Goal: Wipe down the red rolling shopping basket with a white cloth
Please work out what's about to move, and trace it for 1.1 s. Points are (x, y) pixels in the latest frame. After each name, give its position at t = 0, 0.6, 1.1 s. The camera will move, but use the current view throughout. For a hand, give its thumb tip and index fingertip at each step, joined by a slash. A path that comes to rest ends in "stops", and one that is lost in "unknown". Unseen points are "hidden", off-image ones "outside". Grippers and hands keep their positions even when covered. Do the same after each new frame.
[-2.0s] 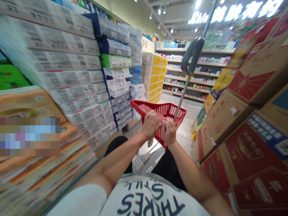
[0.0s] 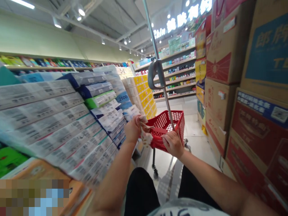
white cloth: (145, 133) (145, 131) (155, 131)
left hand: (139, 119)/(141, 117) (142, 126)/(144, 122) (162, 131)/(160, 137)

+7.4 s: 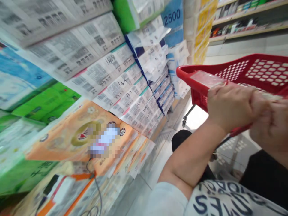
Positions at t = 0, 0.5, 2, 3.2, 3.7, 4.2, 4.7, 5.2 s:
red shopping cart with metal pole: (241, 81) outside outside outside outside hidden outside outside
white cloth: (266, 97) (280, 114) outside outside outside hidden outside outside
left hand: (254, 93)/(248, 95) outside/(263, 118) outside outside outside unknown

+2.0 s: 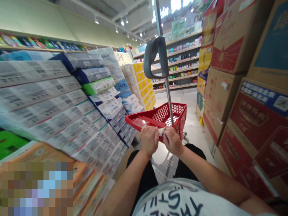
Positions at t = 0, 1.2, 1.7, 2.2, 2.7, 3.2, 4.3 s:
red shopping cart with metal pole: (162, 120) (161, 122) (160, 121) (157, 122) (158, 121) (156, 125) (159, 121)
white cloth: (160, 131) (164, 132) (164, 131) (165, 122) (160, 132) (159, 135) (158, 133)
left hand: (158, 133)/(159, 132) (162, 133)/(161, 134) (166, 135)/(163, 132) (157, 121)/(171, 115) (153, 129)/(156, 133) (152, 130)/(156, 127) (152, 129)/(156, 129)
right hand: (165, 136)/(160, 135) (168, 136)/(164, 135) (168, 137)/(164, 133) (167, 132)/(166, 118) (161, 136)/(157, 128) (157, 132)/(155, 130) (158, 133)/(156, 129)

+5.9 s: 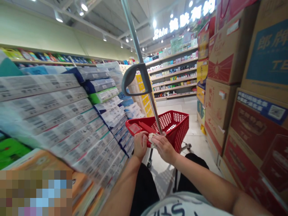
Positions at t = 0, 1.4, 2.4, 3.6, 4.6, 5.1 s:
red shopping cart with metal pole: (164, 127) (171, 133) (174, 141) (172, 140) (173, 139) (171, 136)
white cloth: (152, 139) (151, 138) (159, 141) (147, 117) (143, 128) (142, 135)
left hand: (145, 136)/(148, 135) (145, 136)/(148, 137) (153, 138)/(153, 134) (147, 133)/(147, 129) (146, 138)/(146, 141) (146, 138)/(146, 140)
right hand: (157, 146)/(151, 140) (159, 142)/(151, 137) (146, 123)/(141, 125) (153, 120)/(147, 113) (146, 131)/(142, 127) (145, 133)/(140, 130)

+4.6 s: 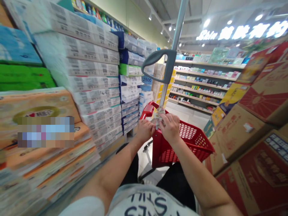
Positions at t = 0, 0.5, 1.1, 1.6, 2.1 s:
white cloth: (159, 117) (155, 122) (162, 106) (161, 108) (160, 109)
right hand: (160, 120)/(159, 115) (159, 122)/(155, 117) (165, 111)/(160, 104) (164, 111)/(162, 103) (164, 110)/(160, 103)

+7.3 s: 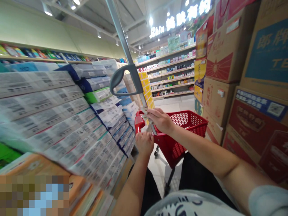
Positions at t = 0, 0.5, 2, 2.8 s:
white cloth: (145, 113) (148, 127) (144, 110) (146, 125)
right hand: (150, 121)/(144, 119) (152, 129)/(148, 127) (145, 117)/(141, 113) (148, 128)/(145, 126)

